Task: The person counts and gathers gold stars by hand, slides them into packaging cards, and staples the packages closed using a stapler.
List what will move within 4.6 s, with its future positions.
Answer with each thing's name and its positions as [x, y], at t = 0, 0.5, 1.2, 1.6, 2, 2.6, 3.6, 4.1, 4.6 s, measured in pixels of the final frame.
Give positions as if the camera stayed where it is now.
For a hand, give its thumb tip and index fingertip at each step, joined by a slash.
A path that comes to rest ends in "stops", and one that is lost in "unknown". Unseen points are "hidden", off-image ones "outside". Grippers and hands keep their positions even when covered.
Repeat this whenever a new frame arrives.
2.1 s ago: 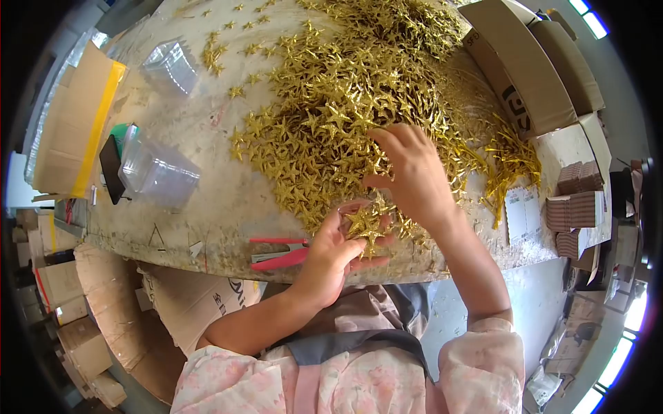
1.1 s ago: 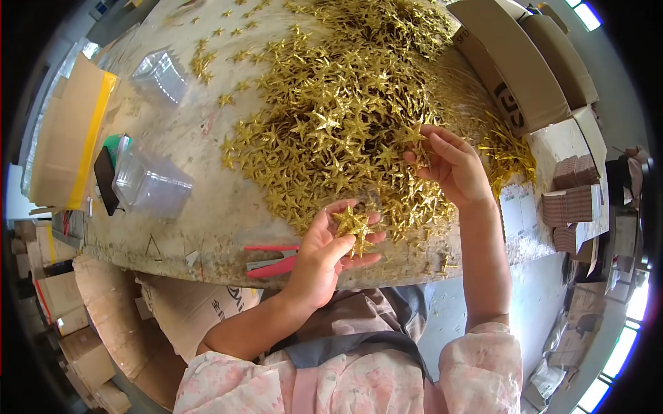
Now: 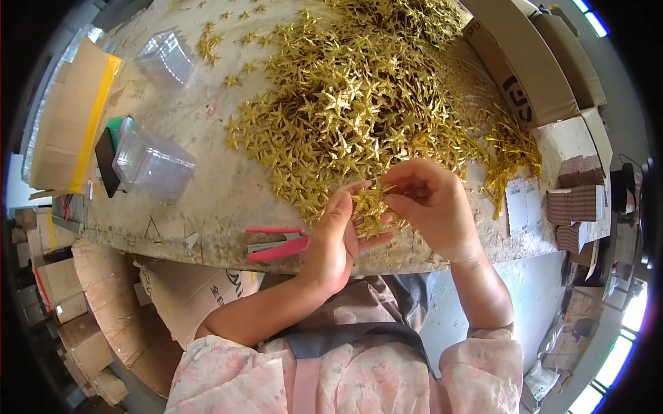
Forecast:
clear plastic blister of gold stars: [370, 210] [368, 212] [365, 208] [364, 204] [355, 206] [365, 206] [383, 219] [387, 215] [388, 212]
gold glitter star: hidden hidden hidden hidden [414, 135] [401, 190] hidden hidden hidden
gold twist ties: hidden hidden hidden hidden hidden hidden hidden [499, 191] [402, 216]
left hand: [344, 192]/[369, 184] [343, 193]/[366, 183] [336, 192]/[364, 181] [360, 202]/[360, 182] [353, 203]/[352, 180] [346, 193]/[360, 179] [387, 235]/[379, 196] [383, 215]/[384, 191] [357, 198]/[382, 188]
right hand: [389, 200]/[387, 181] [382, 203]/[382, 184] [398, 225]/[391, 200] [409, 203]/[409, 183] [420, 142]/[421, 132] [405, 200]/[404, 186] [447, 204]/[447, 190] [498, 205]/[500, 204] [417, 228]/[418, 219]

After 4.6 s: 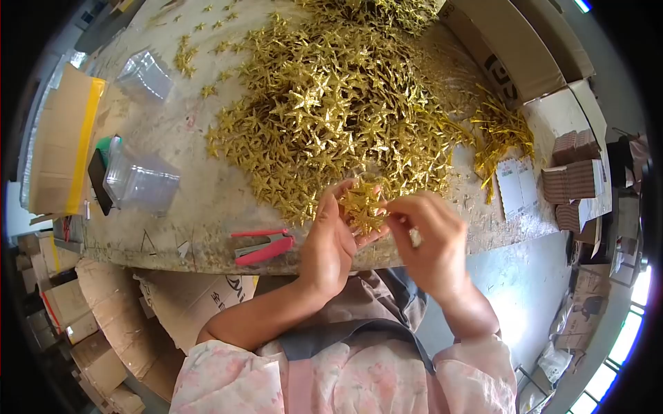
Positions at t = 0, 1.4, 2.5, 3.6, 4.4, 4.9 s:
clear plastic blister of gold stars: [364, 206] [378, 210] [382, 204] [382, 236] stops
printed Christmas packaging card: hidden [512, 189] [373, 201] [373, 229] stops
left hand: [328, 194]/[356, 181] [360, 208]/[374, 187] [398, 239]/[387, 194] [361, 227]/[376, 216] [370, 241]/[380, 223] [366, 238]/[377, 219]
right hand: [395, 220]/[393, 211] [525, 203]/[523, 199] [393, 231]/[399, 200] [403, 234]/[402, 232] stops

